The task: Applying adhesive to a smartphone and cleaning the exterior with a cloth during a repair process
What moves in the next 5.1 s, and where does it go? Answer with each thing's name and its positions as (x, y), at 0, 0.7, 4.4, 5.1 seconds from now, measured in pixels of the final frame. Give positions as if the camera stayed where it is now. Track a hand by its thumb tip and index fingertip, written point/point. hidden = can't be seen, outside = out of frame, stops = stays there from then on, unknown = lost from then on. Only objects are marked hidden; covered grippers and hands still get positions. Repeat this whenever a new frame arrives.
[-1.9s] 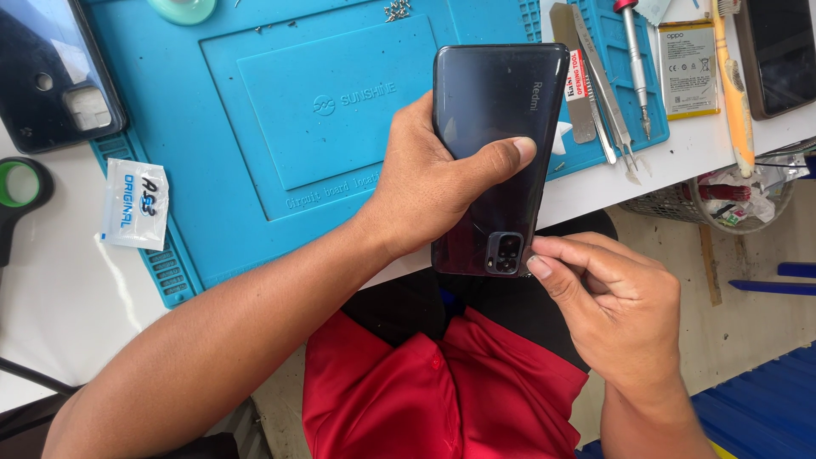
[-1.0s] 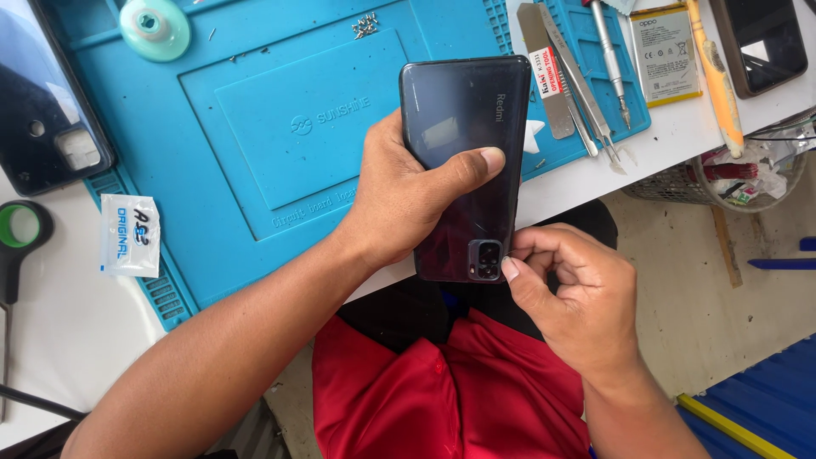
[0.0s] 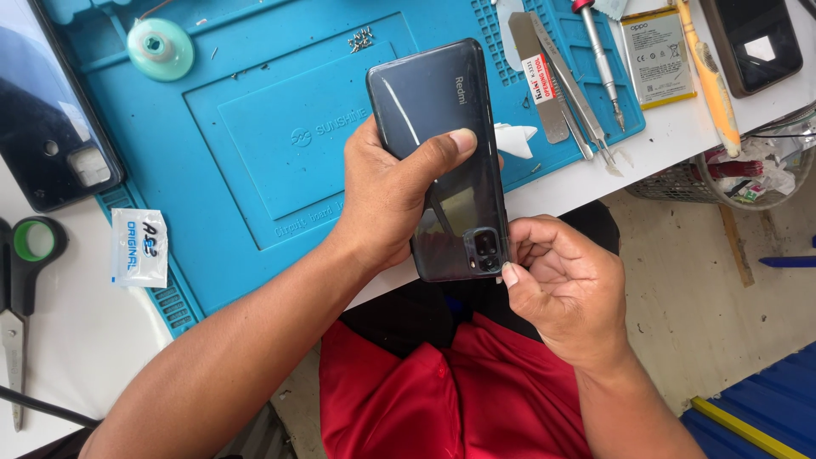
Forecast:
dark blue Redmi smartphone: (441, 162) (452, 174) (464, 191) (475, 203)
left hand: (467, 139)/(463, 120) (470, 148)/(474, 138) (492, 161)/(494, 131) (505, 188)/(489, 154)
right hand: (503, 270)/(502, 233) (515, 265)/(509, 272) outside (558, 208)/(549, 203)

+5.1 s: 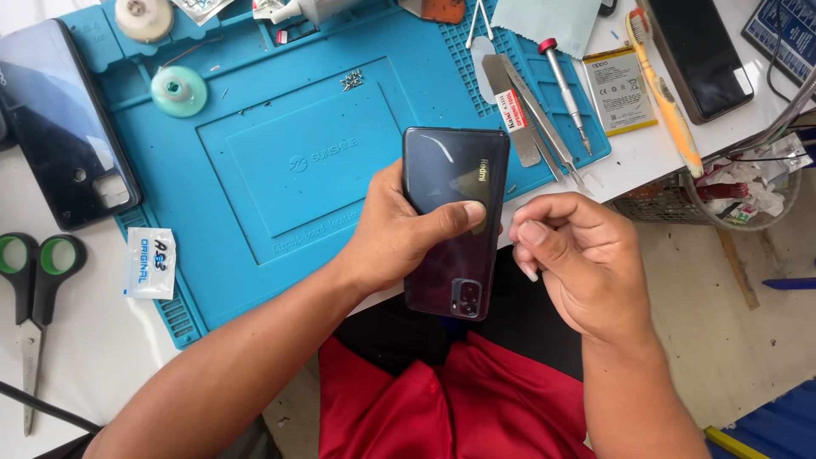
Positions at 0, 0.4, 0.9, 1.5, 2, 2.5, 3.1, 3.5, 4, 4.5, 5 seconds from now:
dark blue Redmi smartphone: (453, 223) (454, 223) (454, 222) (443, 223) (435, 223) (454, 222) (461, 219) (463, 221) (464, 219) (463, 226) (458, 228)
small clear plastic pick: (515, 229) (506, 230) (516, 225) (523, 221) (530, 219) (513, 222) (509, 229) (509, 227) (509, 226) hidden hidden
left hand: (478, 209)/(465, 179) (483, 212)/(468, 180) (481, 210)/(466, 179) (473, 214)/(458, 193) (459, 218)/(447, 200) (480, 213)/(466, 191) (488, 210)/(470, 190) (491, 212)/(471, 196) (491, 211)/(474, 193) (492, 219)/(477, 194) (483, 217)/(473, 191)
right hand: (526, 226)/(519, 223) (517, 224)/(515, 209) (528, 225)/(525, 221) (556, 234)/(554, 224) (550, 222)/(538, 219) (530, 219)/(522, 215) (512, 228)/(513, 220) (512, 223)/(514, 217) (512, 220)/(514, 217) (509, 221)/(515, 193) (494, 234)/(500, 187)

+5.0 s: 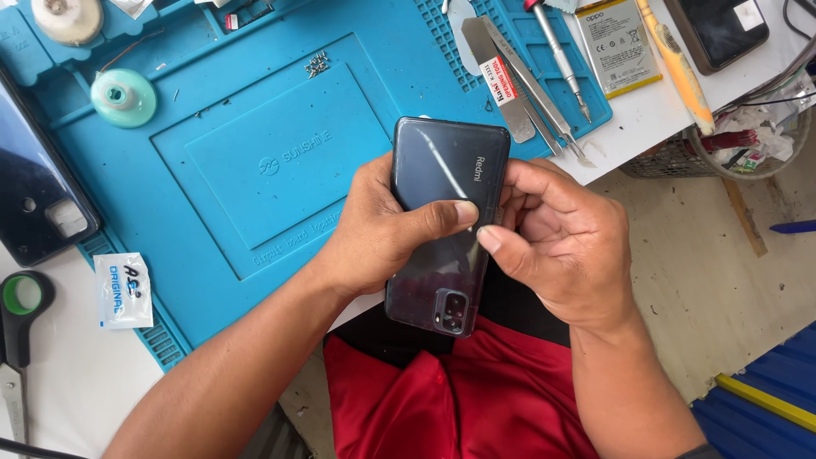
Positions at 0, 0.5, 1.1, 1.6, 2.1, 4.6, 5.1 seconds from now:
dark blue Redmi smartphone: (444, 224) (441, 238) (436, 257) (445, 253) (452, 256) (428, 226) (424, 246)
left hand: (471, 210)/(458, 180) (461, 217)/(457, 191) (453, 222)/(466, 211) (460, 227)/(464, 201) (479, 234)/(467, 211) (449, 194)/(452, 179) (447, 212)/(432, 201)
right hand: (484, 229)/(487, 174) (479, 246)/(478, 189) (481, 229)/(466, 221) (472, 261)/(472, 221) (500, 220)/(489, 238) outside (777, 122)/(809, 73)

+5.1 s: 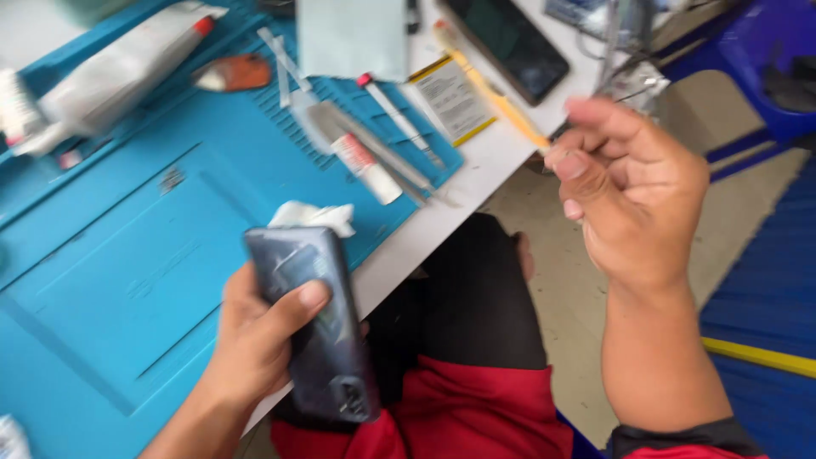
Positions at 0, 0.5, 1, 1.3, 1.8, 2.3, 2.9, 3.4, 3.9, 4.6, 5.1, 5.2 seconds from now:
dark blue Redmi smartphone: (314, 323) (327, 321) (335, 314) (335, 315) (336, 315) (337, 317) (327, 322) (330, 322) (334, 340) (341, 360) (352, 366) (356, 366)
left hand: (324, 288)/(318, 274) (336, 290)/(341, 256) (347, 291)/(344, 250) (349, 292)/(345, 253) (350, 291)/(346, 252) (352, 297)/(348, 256) (340, 298)/(342, 269) (348, 300)/(347, 270) (341, 313)/(356, 279) (353, 327)/(377, 289) (362, 366)/(386, 325) (327, 338)/(378, 315)
right hand: (562, 157)/(576, 112) (405, 246)/(409, 238) (392, 252)/(392, 235) (389, 252)/(392, 237) (386, 248)/(393, 237) (380, 248)/(384, 214) (366, 278)/(359, 216) (383, 248)/(375, 219) (384, 284)/(375, 241) (385, 302)/(373, 248) (376, 321)/(365, 277) (392, 296)/(379, 254)

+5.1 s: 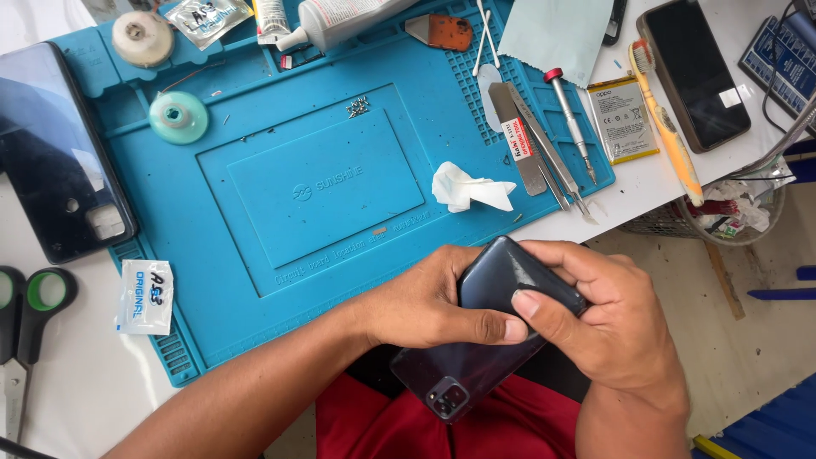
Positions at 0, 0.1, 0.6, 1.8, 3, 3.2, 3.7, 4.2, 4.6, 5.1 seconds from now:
dark blue Redmi smartphone: (488, 328) (493, 329) (509, 209) (493, 222) (443, 194) (405, 155) (431, 185) (433, 187) (452, 199) (456, 201)
crumpled white wiping cloth: (471, 190) (471, 190) (471, 190) (471, 190) (471, 190) (471, 190) (504, 187) (514, 281) (516, 256) (517, 225)
left hand: (520, 328)/(535, 301) (498, 291)/(530, 289) (468, 214)/(486, 188) (454, 191)/(474, 196) (491, 246)/(490, 213) (466, 223)/(464, 187) (472, 246)/(468, 202) (484, 237)/(466, 218) (486, 247)/(472, 237) (489, 249)/(474, 242)
right hand: (522, 295)/(514, 252) (547, 277)/(532, 235) (552, 254)/(607, 217) (498, 311)/(570, 238) (465, 301)/(494, 274) (548, 267)/(528, 249) (499, 185)/(491, 169) (521, 294)/(517, 277) (500, 258)/(513, 248) (505, 233)/(515, 227)

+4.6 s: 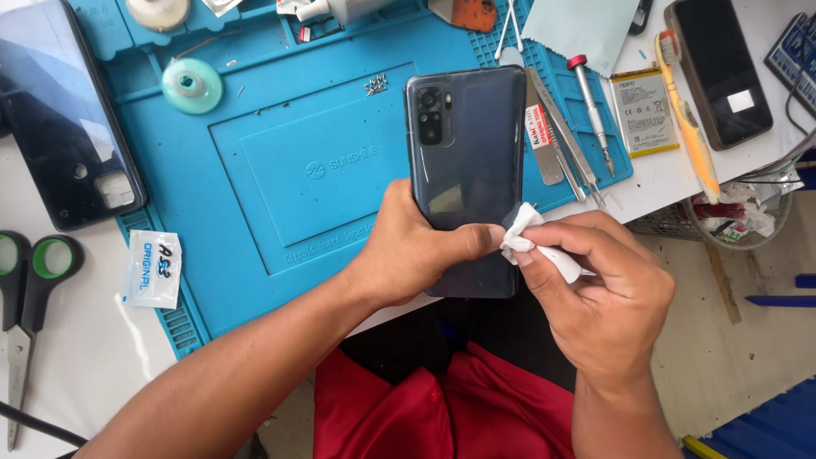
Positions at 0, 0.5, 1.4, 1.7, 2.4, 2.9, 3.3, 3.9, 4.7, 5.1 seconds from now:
dark blue Redmi smartphone: (468, 182) (473, 184) (480, 202) (460, 188) (404, 224) (405, 199) (395, 192) (399, 198) (419, 209) (425, 219)
crumpled white wiping cloth: (532, 242) (535, 210) (533, 202) (502, 260) (660, 221) (691, 231) (672, 240) (666, 246) (660, 247) (658, 237)
left hand: (501, 232)/(486, 222) (505, 235)/(488, 227) (503, 239)/(505, 209) (487, 226)/(482, 209) (421, 275)/(417, 234) (421, 239)/(409, 209) (410, 238)/(400, 208) (413, 237)/(402, 206) (421, 231)/(425, 203) (434, 247)/(433, 202)
right hand: (515, 244)/(529, 235) (522, 218)/(533, 213) (548, 216)/(520, 205) (530, 286)/(506, 262) (581, 276)/(537, 223) (611, 269)/(570, 228) (591, 268)/(574, 235) (584, 271)/(571, 240) (584, 287)/(558, 256) (587, 290)/(557, 247)

